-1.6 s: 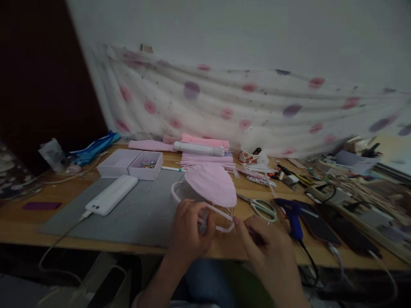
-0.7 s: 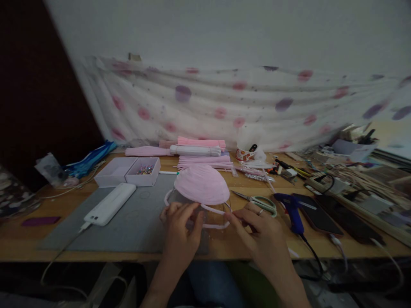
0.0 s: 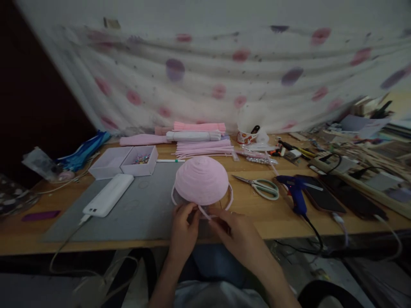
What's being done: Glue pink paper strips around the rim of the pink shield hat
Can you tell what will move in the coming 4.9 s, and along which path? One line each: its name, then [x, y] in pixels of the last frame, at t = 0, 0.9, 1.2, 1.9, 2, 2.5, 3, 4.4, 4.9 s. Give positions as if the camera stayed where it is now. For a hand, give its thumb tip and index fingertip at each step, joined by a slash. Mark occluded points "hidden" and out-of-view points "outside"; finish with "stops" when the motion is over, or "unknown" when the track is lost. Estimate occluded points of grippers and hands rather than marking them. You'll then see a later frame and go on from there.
pink strip: [207, 216] [205, 212] [203, 213] [207, 211] [207, 211] [211, 209] [211, 209] [211, 216] [206, 224]
left hand: [196, 211]/[201, 207] [201, 213]/[205, 211] [199, 213]/[204, 212] [200, 212]/[203, 214] [200, 213]/[202, 214] [202, 214]/[204, 220] [200, 210]/[200, 220] [196, 216]/[195, 220] [194, 219]/[195, 218]
right hand: [213, 222]/[203, 215] [211, 216]/[204, 219] [209, 217]/[202, 217] [213, 213]/[206, 213] [214, 211]/[209, 213] [220, 209]/[215, 211] [218, 211]/[215, 213] [220, 219]/[216, 221] [212, 227]/[211, 230]

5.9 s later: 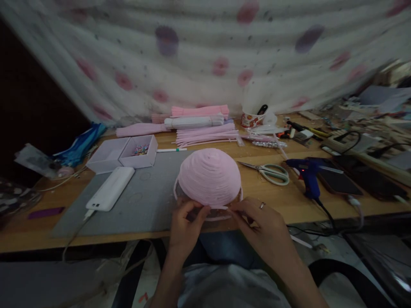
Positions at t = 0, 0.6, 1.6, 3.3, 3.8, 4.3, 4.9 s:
pink dome hat with wire frame: [209, 179] [212, 176] [184, 150] [195, 162] [204, 164] [205, 166] [209, 161]
pink strip: [221, 208] [223, 203] [242, 181] [222, 199] [227, 188] [225, 189] [230, 189]
left hand: [207, 206]/[205, 211] [207, 204]/[207, 212] [182, 170]/[187, 171] unknown
right hand: [233, 209]/[229, 213] [233, 205]/[230, 208] [227, 183]/[243, 200] [189, 207]/[178, 200] [193, 190]/[187, 192] [191, 191]/[185, 193] [193, 185]/[187, 179]

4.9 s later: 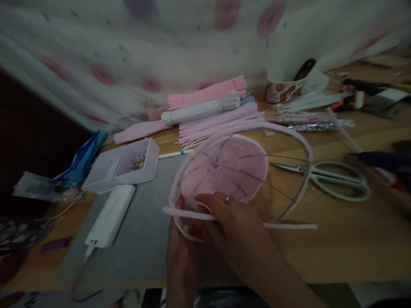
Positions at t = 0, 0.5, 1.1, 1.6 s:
pink dome hat with wire frame: [225, 174] [203, 176] [195, 172] [177, 177]
pink strip: [265, 225] [317, 192] [302, 185] [302, 185]
pale green-handled scissors: [324, 177] [324, 177] [315, 175] [327, 180]
left hand: [189, 223]/[183, 200] [184, 207]/[182, 198] [192, 240]/[172, 210] [157, 246]/[156, 221]
right hand: [204, 218]/[195, 207] [337, 145]/[316, 127] [321, 177]/[318, 182] [317, 174]/[319, 162]

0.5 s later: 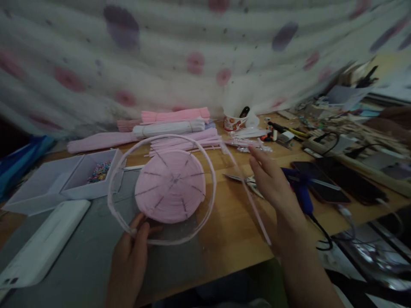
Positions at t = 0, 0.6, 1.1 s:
pink dome hat with wire frame: [170, 186] [162, 178] [144, 183]
pale green-handled scissors: [248, 182] [252, 184] [259, 187]
left hand: [148, 216]/[147, 209] [153, 240]/[136, 216] [116, 253]/[117, 229]
right hand: [257, 162]/[248, 150] [256, 185]/[255, 189] [254, 183]/[255, 174]

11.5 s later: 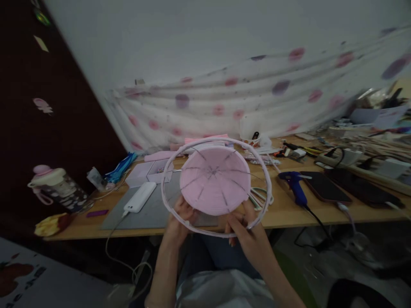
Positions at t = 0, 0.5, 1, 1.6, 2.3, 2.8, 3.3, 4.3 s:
pink dome hat with wire frame: [215, 180] [208, 189] [208, 188] [204, 183] [195, 176] [169, 178] [160, 187] [191, 174]
pink strip: [254, 195] [254, 195] [254, 195] [254, 195] [254, 195] [254, 195] [254, 195] [223, 163]
left hand: [199, 207]/[195, 192] [193, 201]/[189, 191] [194, 204]/[191, 192] [183, 211]/[196, 205] unknown
right hand: [226, 212]/[229, 195] [228, 220]/[228, 230] [229, 215]/[226, 217] [222, 206]/[223, 194] [200, 197]/[212, 206] [196, 196]/[181, 220] [227, 164]/[230, 162] [212, 166]/[213, 168]

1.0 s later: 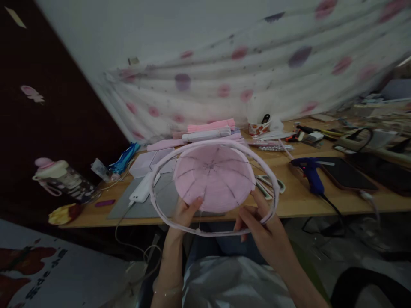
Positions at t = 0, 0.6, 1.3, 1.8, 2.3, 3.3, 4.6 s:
pink dome hat with wire frame: [214, 178] [209, 173] [198, 166] [171, 168] [164, 177] [194, 164] [208, 159]
pink strip: [263, 184] [263, 184] [263, 184] [263, 184] [262, 183] [229, 151] [249, 167]
left hand: [199, 195]/[195, 182] [188, 202]/[201, 196] unknown
right hand: [237, 207]/[234, 208] [229, 198]/[229, 184] [205, 187]/[218, 196] [200, 187]/[186, 211] [233, 152]/[236, 149] [218, 154]/[218, 156] [230, 168]/[238, 178]

